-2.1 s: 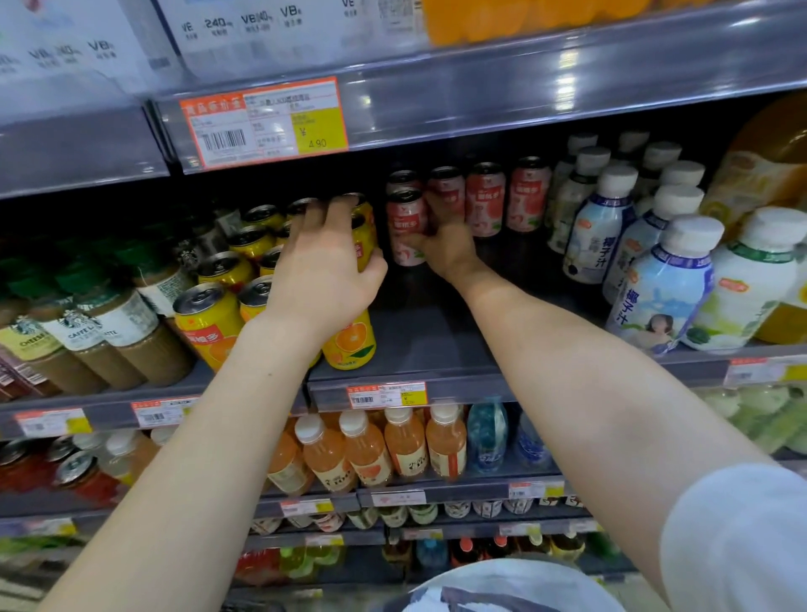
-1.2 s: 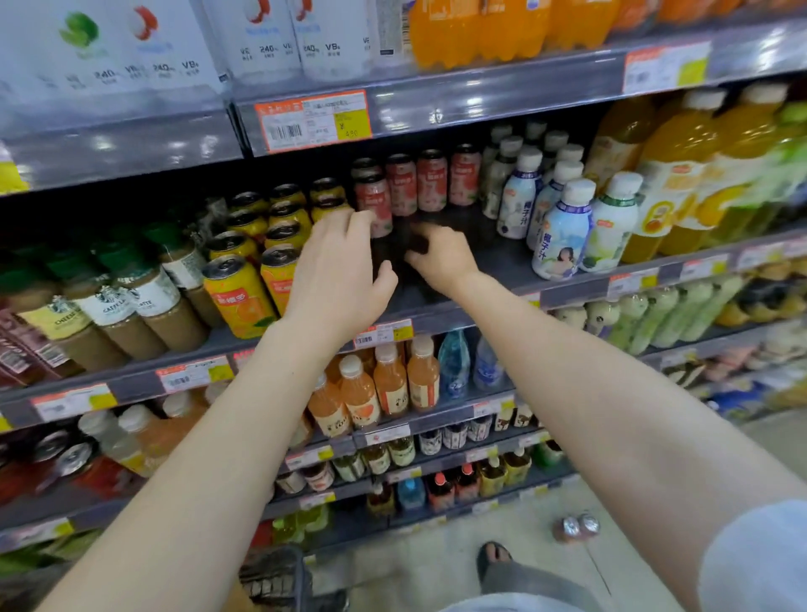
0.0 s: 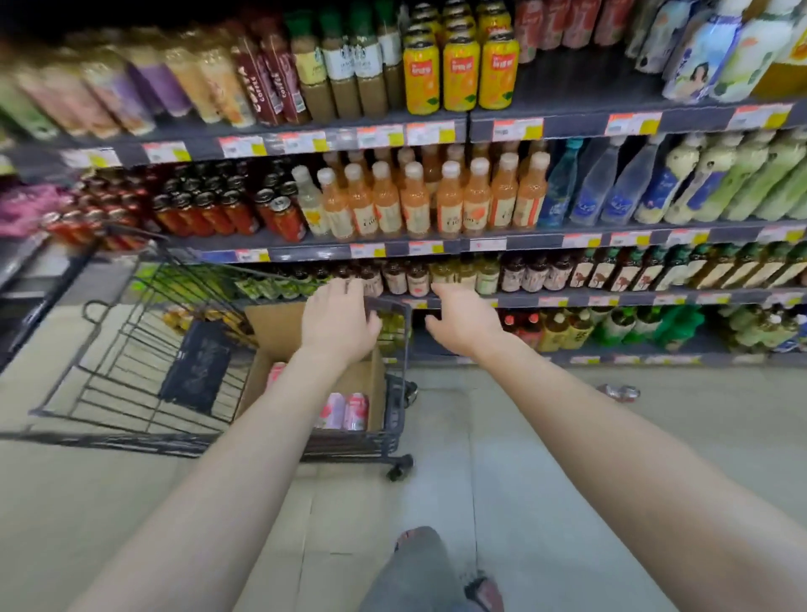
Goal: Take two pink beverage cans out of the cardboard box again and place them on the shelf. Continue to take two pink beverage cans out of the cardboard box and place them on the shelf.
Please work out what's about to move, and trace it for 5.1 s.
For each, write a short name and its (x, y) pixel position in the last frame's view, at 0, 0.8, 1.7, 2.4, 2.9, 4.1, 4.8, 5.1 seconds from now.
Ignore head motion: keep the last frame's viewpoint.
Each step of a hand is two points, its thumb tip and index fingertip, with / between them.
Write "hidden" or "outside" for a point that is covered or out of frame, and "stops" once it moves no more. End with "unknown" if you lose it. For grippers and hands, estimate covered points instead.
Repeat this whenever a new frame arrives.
pink peach drink can: hidden (295, 372) (295, 372) (297, 374) (287, 366) (220, 108) (484, 24) (515, 19)
pink peach drink can: hidden (315, 372) (315, 372) (318, 376) (314, 368) (293, 113) (569, 21) (600, 16)
left hand: (373, 313)/(357, 293) (203, 373)/(193, 361) (279, 358)/(273, 361) (310, 371)/(294, 370) (298, 373)/(285, 360) (240, 122)/(228, 65) (520, 40)/outside (547, 34)/outside
right hand: (429, 314)/(435, 288) (250, 361)/(252, 360) (315, 356)/(325, 360) (309, 374)/(321, 374) (303, 369)/(318, 362) (268, 114)/(309, 72) (538, 21)/outside (572, 19)/outside

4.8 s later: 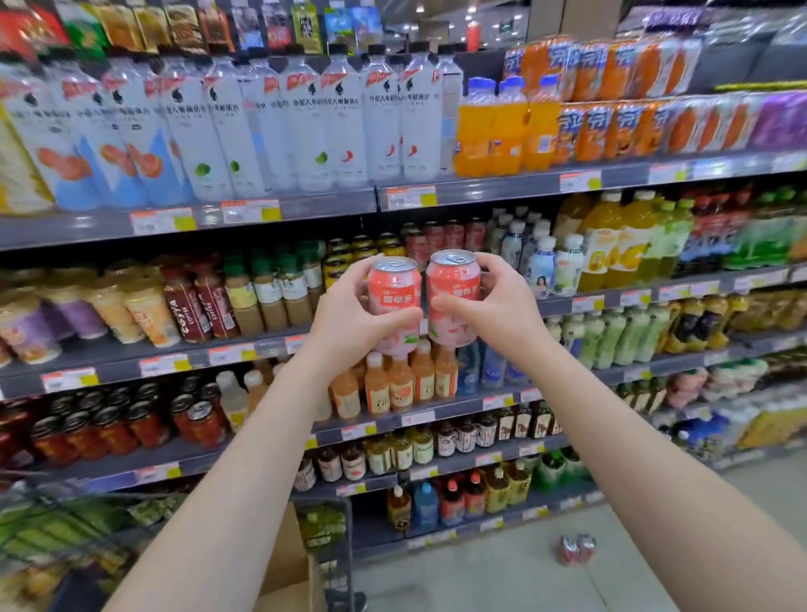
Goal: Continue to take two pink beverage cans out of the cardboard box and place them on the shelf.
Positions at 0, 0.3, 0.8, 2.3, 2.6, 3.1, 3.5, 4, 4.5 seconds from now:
pink peach drink can: (395, 303) (415, 285) (425, 258) (445, 243) (453, 240) (472, 248) (467, 248) (465, 244) (464, 241)
pink peach drink can: (453, 297) (470, 279) (462, 263) (440, 246) stops
left hand: (422, 313)/(392, 258) (439, 296)/(410, 251) (438, 270)/(416, 238) (453, 253)/(431, 226) (463, 251)/(441, 224) (469, 256)/(450, 227) (462, 254)/(450, 231) (456, 252)/(443, 233) (455, 251)/(444, 229)
right hand: (432, 301)/(457, 259) (453, 283)/(472, 250) (451, 265)/(468, 243) (431, 243)/(445, 238) (452, 222)/(444, 231) (463, 254)/(466, 243) (458, 253)/(462, 241) (459, 246)/(463, 233) (457, 248)/(467, 239)

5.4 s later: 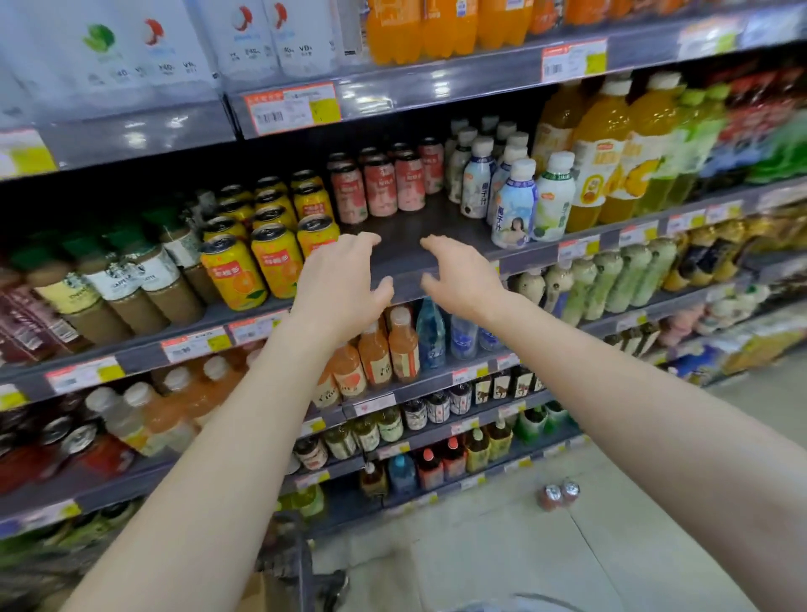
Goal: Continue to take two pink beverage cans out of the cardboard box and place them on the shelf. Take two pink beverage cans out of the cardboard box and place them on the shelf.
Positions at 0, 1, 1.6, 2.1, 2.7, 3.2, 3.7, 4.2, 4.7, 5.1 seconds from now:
left hand: (391, 275)/(374, 234) outside outside outside outside outside outside outside outside outside
right hand: (427, 273)/(426, 237) outside outside outside outside outside outside outside/(48, 595) outside outside/(17, 438)

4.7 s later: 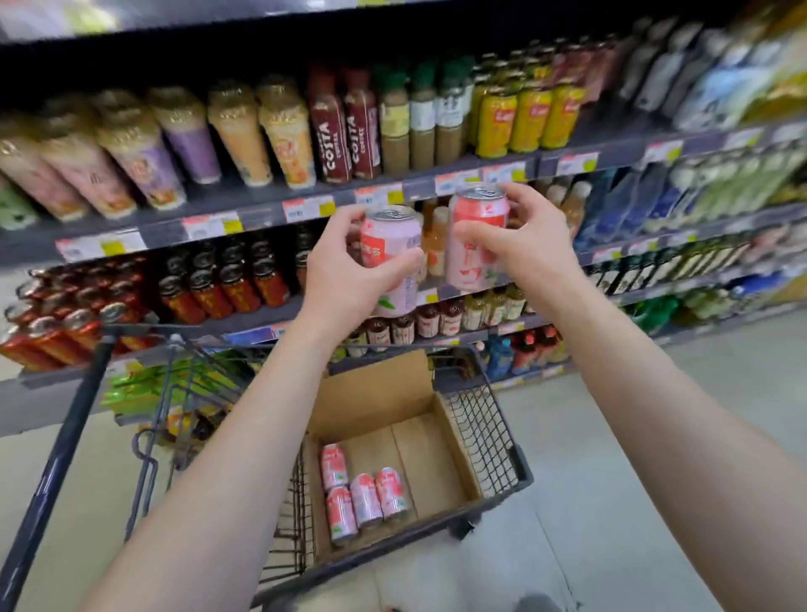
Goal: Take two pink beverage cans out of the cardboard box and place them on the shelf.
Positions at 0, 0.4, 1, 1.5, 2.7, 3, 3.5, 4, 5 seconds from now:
pink peach drink can: (391, 260) (620, 157) (759, 82) (684, 58) (655, 72) (658, 78) (659, 76) (650, 82) (639, 79)
pink peach drink can: (477, 236) (712, 141) outside (719, 50) (633, 74) (634, 72) (627, 70) (622, 70) (617, 70)
left hand: (420, 254)/(383, 214) (634, 160)/(616, 108) (779, 79)/(733, 39) (698, 60)/(667, 31) (660, 79)/(634, 51) (661, 87)/(639, 60) (660, 86)/(638, 57) (653, 89)/(626, 63) (642, 85)/(615, 61)
right hand: (458, 228)/(485, 189) (690, 134)/(715, 85) outside (707, 49)/(724, 17) (627, 78)/(643, 63) (628, 81)/(639, 79) (620, 88)/(627, 80) (619, 86)/(625, 77) (615, 86)/(623, 74)

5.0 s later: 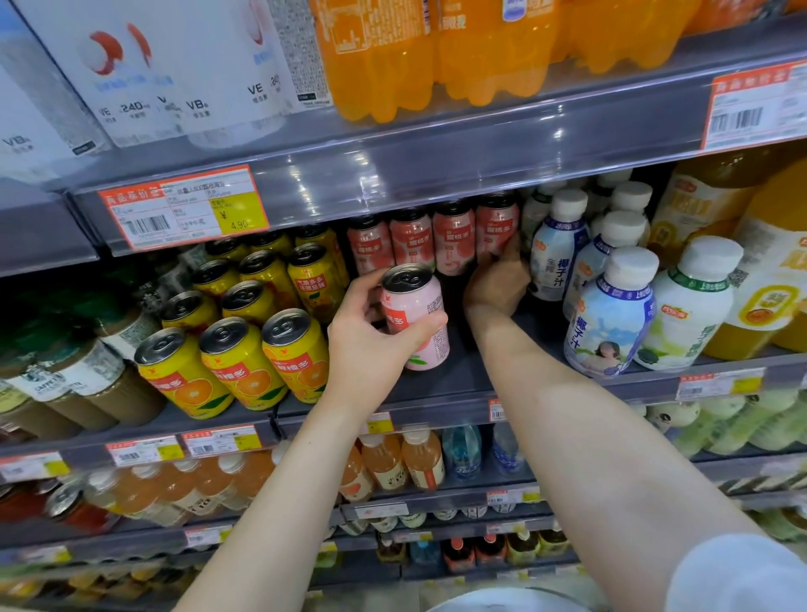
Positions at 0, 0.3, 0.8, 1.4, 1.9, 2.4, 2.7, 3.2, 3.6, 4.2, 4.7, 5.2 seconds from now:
pink peach drink can: (415, 317) (410, 310) (395, 293) (376, 287) (373, 285) (368, 275) stops
left hand: (439, 318)/(393, 271) (436, 309)/(393, 264) (414, 298)/(385, 257) (363, 320)/(322, 249) (342, 328)/(297, 250) (327, 353)/(285, 277) (314, 370)/(283, 298) (330, 481)/(309, 396) outside outside outside outside
right hand: (494, 254)/(513, 231) (477, 262)/(499, 243) (390, 297)/(399, 269) (370, 286)/(372, 259) (365, 306)/(380, 268) (368, 291)/(380, 258) (391, 308)/(402, 283) (413, 418)/(413, 359) outside outside outside outside

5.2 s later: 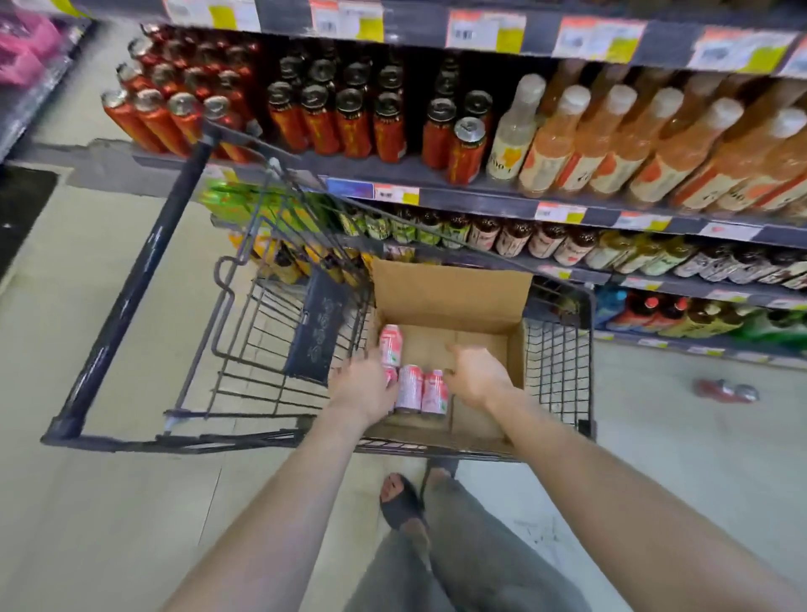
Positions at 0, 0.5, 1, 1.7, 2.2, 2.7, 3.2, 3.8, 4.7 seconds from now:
pink peach drink can: (409, 387) (409, 387) (417, 382) (433, 353) (492, 259) outside outside outside outside
pink peach drink can: (435, 392) (435, 392) (441, 392) (462, 370) (564, 287) outside outside outside outside
left hand: (399, 376)/(376, 361) (409, 381)/(394, 376) (429, 391)/(407, 379) (441, 363)/(429, 347) (508, 279)/(490, 237) outside outside outside outside
right hand: (446, 371)/(448, 353) (446, 370)/(452, 371) (430, 384)/(444, 394) (454, 374)/(466, 364) (549, 287)/(571, 265) outside outside outside outside

